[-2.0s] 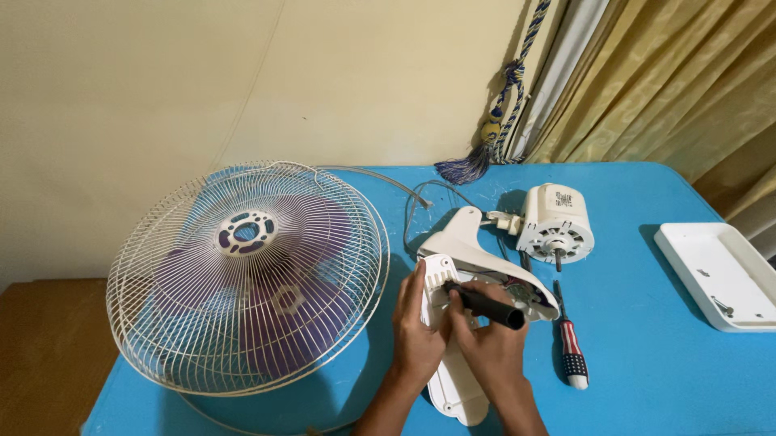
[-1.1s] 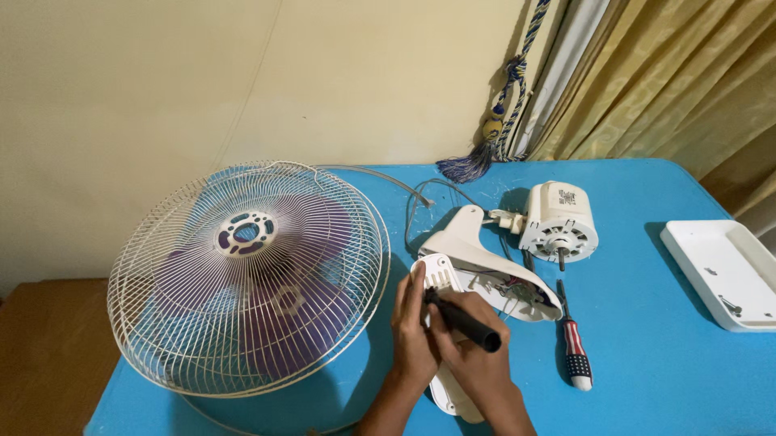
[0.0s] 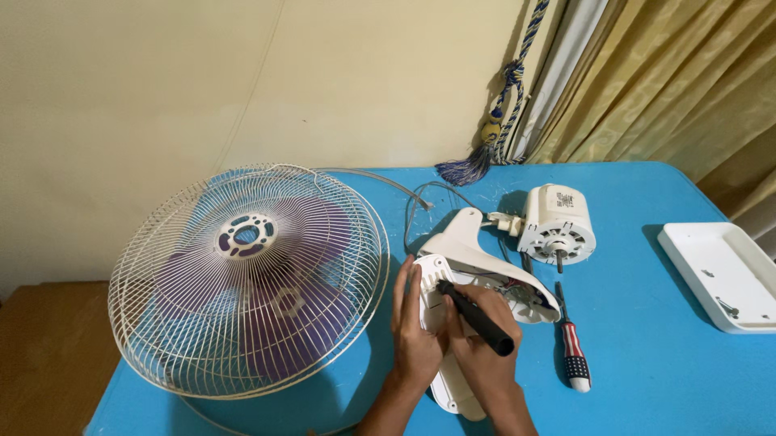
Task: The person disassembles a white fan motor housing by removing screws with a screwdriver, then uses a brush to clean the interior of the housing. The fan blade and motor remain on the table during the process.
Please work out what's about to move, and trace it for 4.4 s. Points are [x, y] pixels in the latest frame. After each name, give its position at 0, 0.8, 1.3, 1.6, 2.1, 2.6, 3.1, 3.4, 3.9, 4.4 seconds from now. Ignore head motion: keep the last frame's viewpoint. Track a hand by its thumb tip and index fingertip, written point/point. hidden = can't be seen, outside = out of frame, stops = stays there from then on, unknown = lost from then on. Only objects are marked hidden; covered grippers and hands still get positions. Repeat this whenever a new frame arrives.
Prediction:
black-handled brush: [475, 317] [461, 323] [471, 310] [479, 310] [480, 312] [469, 313] [467, 317] [476, 316] [474, 320] [473, 324]
right hand: [447, 300]/[458, 289] [434, 304]/[445, 292] [441, 300]/[452, 289] [448, 293]/[458, 281] [446, 297]/[457, 285] [437, 299]/[448, 286] [436, 303]/[446, 287] [440, 309]/[451, 295] stops

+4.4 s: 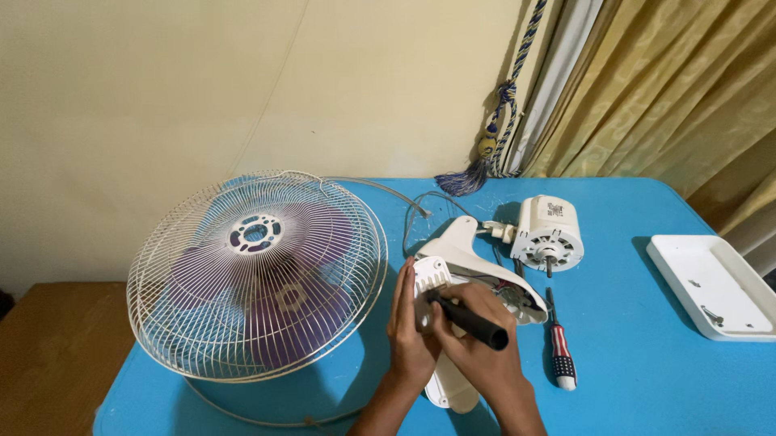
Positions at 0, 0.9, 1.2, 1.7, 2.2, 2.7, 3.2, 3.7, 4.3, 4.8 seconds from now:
black-handled brush: [468, 321] [478, 318] [476, 321] [487, 321] [481, 317] [490, 301] [491, 298] [495, 299] [488, 323] [486, 321]
left hand: [435, 297]/[407, 264] [443, 299]/[410, 267] [444, 301]/[412, 268] [454, 308]/[414, 270] [453, 307]/[413, 270] [456, 313]/[415, 273] [459, 311]/[418, 274] [459, 314]/[417, 274] [449, 309]/[410, 273] [437, 307]/[417, 276]
right hand: [435, 311]/[445, 294] [443, 301]/[453, 290] [442, 309]/[453, 298] [451, 301]/[462, 291] [451, 296]/[460, 281] [461, 278]/[475, 263] [459, 281]/[473, 269] [462, 291]/[472, 277] [461, 319]/[466, 295] [462, 319]/[461, 290]

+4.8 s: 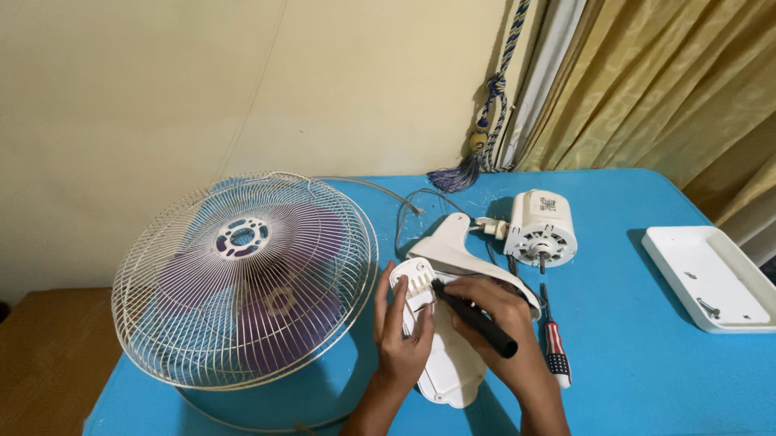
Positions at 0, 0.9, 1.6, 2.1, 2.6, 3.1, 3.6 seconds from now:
black-handled brush: [475, 319] [479, 301] [475, 288] [491, 311] [491, 328] [491, 350] [493, 348]
right hand: [451, 318]/[449, 288] [446, 291]/[451, 268] [441, 283]/[448, 267] [458, 309]/[466, 291] [464, 324]/[465, 297] [469, 353]/[464, 324] [469, 353]/[467, 327]

